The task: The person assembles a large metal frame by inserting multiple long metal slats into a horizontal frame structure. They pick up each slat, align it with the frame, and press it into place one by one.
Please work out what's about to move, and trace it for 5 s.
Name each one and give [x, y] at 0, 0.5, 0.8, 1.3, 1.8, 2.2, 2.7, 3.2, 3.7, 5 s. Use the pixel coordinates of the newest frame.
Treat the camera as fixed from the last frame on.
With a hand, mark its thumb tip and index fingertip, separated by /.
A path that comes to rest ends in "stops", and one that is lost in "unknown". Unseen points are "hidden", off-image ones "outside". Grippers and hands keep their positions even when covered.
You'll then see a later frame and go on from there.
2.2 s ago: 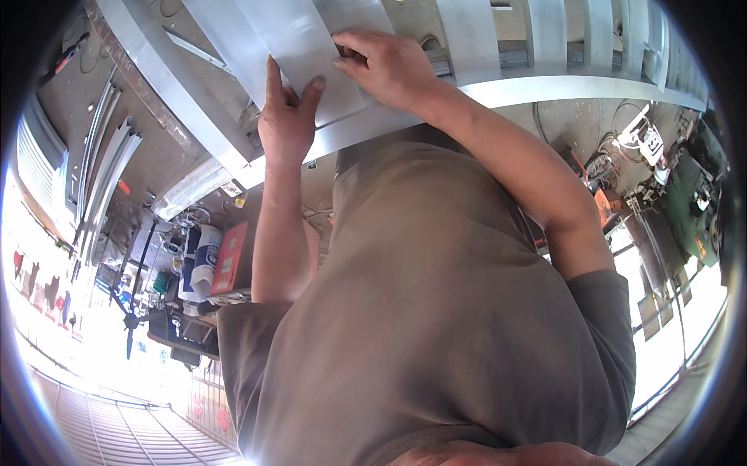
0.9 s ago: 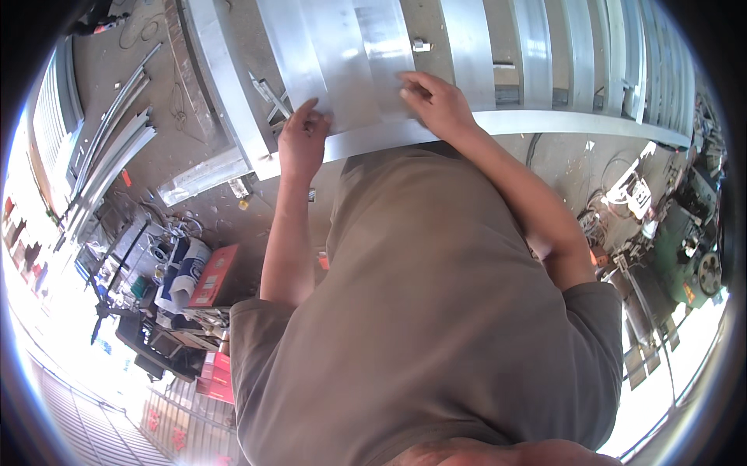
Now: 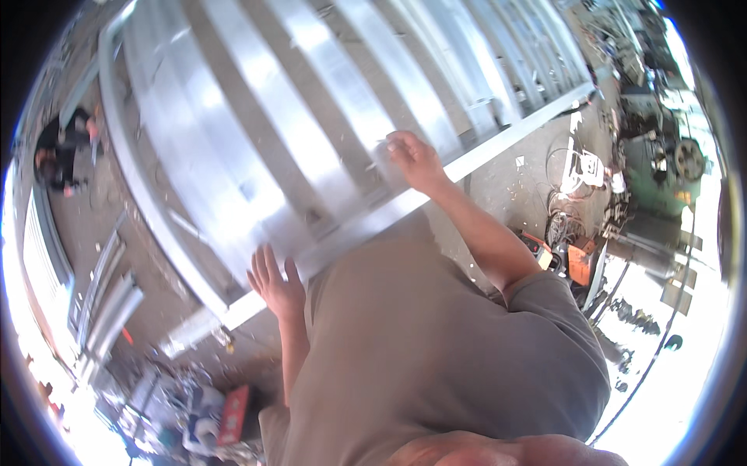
long aluminum slat: hidden [425, 10] outside outside outside [258, 64] [253, 80] [253, 82] [254, 87] [309, 187]
left hand: [288, 261]/[266, 245] [401, 138]/[379, 121] [462, 67]/[432, 71] [450, 68]/[435, 75] [413, 92]/[387, 96] [330, 157]/[319, 163] [310, 170]/[305, 178] [304, 167]/[294, 174] [303, 170]/[291, 174] [301, 206]/[285, 197]
right hand: [392, 148]/[391, 141] [462, 77]/[478, 55] [478, 75]/[489, 60] [457, 77]/[465, 59] [416, 71]/[420, 74] [344, 155]/[351, 152] [324, 168]/[338, 159] [315, 166]/[330, 158] [310, 165]/[326, 157] [311, 197]/[317, 167]

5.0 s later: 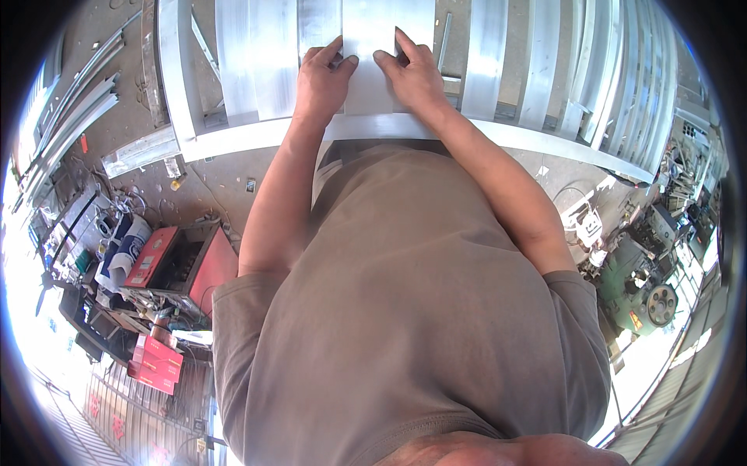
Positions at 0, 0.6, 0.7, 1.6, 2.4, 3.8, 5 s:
long aluminum slat: [371, 49] [369, 53] [368, 55] [361, 57] outside stops
long aluminum slat: hidden hidden hidden hidden [584, 43] outside outside
left hand: [355, 60]/[340, 40] [354, 60]/[338, 41] [354, 61]/[337, 41] [354, 65]/[331, 44] [564, 89]/[559, 64] [490, 9]/[468, 7] outside
right hand: [373, 57]/[397, 34] [370, 58]/[396, 35] [370, 58]/[396, 35] [382, 63]/[393, 43] [589, 105]/[604, 109] [488, 72]/[494, 77] [471, 65]/[477, 70]

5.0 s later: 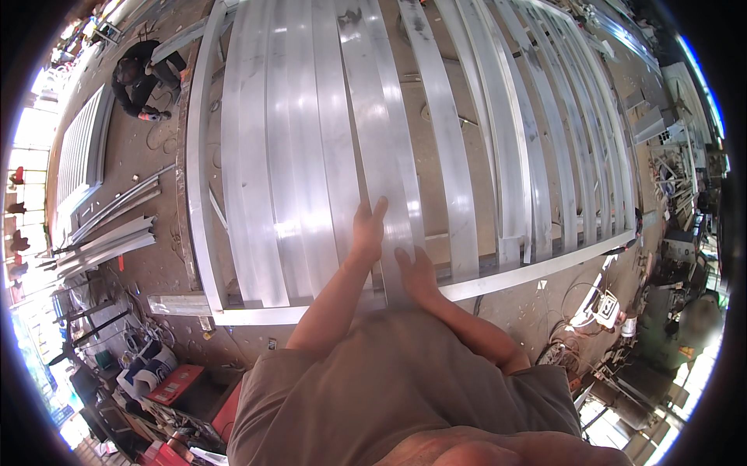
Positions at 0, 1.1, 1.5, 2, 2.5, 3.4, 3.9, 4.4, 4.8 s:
long aluminum slat: [373, 130] [373, 132] [373, 133] [374, 146] [386, 243] [382, 246] [381, 246] [381, 245] [377, 242]
left hand: [385, 197]/[377, 198] [381, 199]/[379, 200] [379, 199]/[375, 200] [374, 210]/[363, 204] [377, 249]/[367, 235] [372, 248]/[362, 233] [371, 248]/[362, 232] [373, 250]/[359, 231] [379, 255]/[357, 232]
right hand: [398, 251]/[412, 247] [395, 251]/[408, 247] [394, 251]/[410, 248] [387, 252]/[401, 243] [392, 256]/[402, 243] [388, 261]/[401, 239] [388, 261]/[399, 238] [392, 261]/[401, 241] [394, 264]/[400, 245]

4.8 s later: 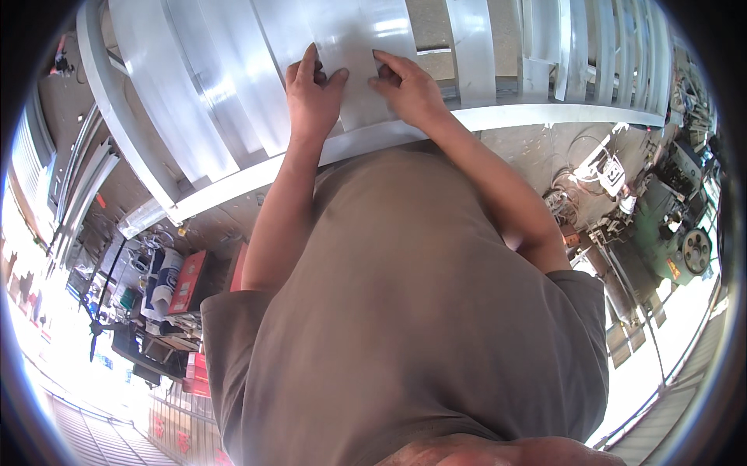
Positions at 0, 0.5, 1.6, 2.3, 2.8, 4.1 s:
long aluminum slat: [342, 56] [317, 31] outside outside outside outside
long aluminum slat: hidden hidden hidden hidden [566, 33] outside
left hand: [348, 74]/[311, 49] [372, 80]/[312, 40] [358, 64]/[295, 23] [363, 63]/[294, 23] [367, 61]/[301, 27] [545, 13]/outside
right hand: [373, 84]/[378, 57] [390, 106]/[384, 88] [390, 118]/[383, 107] [388, 118]/[381, 107] [550, 61]/[566, 54] [531, 78]/[530, 64]

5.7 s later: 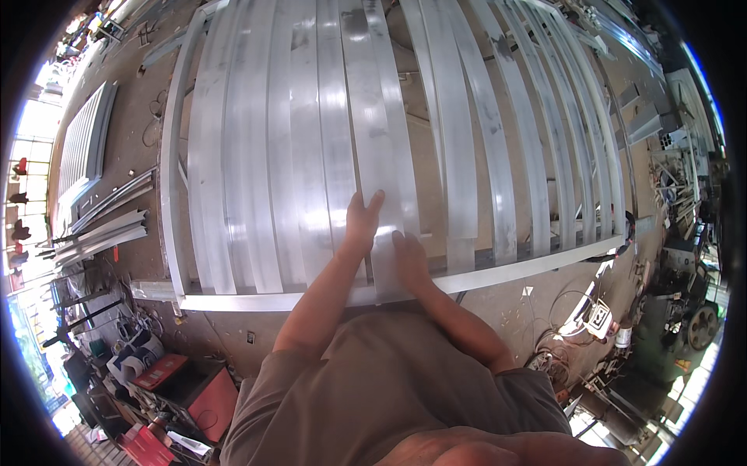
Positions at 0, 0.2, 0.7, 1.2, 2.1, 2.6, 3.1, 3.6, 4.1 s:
long aluminum slat: [370, 130] [370, 132] [374, 181] [380, 234] [382, 239] [379, 241] stops
left hand: [380, 193]/[375, 196] [373, 195]/[366, 195] [370, 238]/[357, 215] stops

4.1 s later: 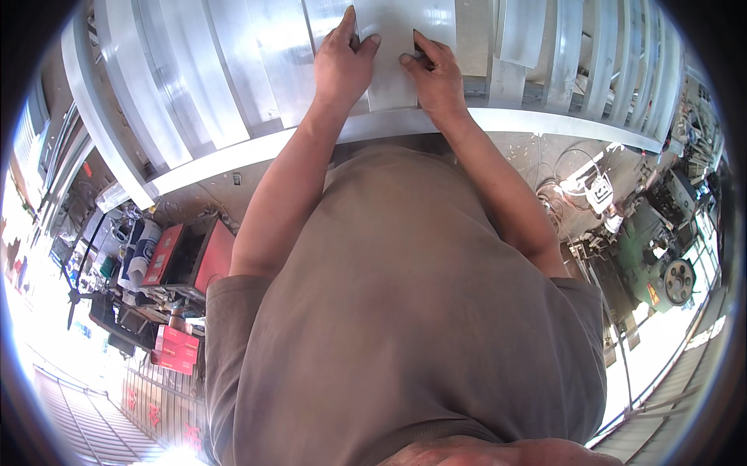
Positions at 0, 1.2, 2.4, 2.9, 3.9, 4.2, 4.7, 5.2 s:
long aluminum slat: [385, 50] outside outside stops
long aluminum slat: [523, 30] [523, 30] hidden outside outside stops
left hand: [379, 39]/[351, 10] [376, 40]/[343, 5] [496, 4]/outside [486, 13]/[461, 15] [478, 11]/[448, 9] stops
right hand: [402, 60]/[411, 37] [457, 41]/[484, 23] [505, 53]/[515, 44] [483, 62]/[495, 53] [475, 60]/[487, 49] [467, 60]/[482, 48] [458, 66]/[473, 47] [465, 64]/[471, 47]

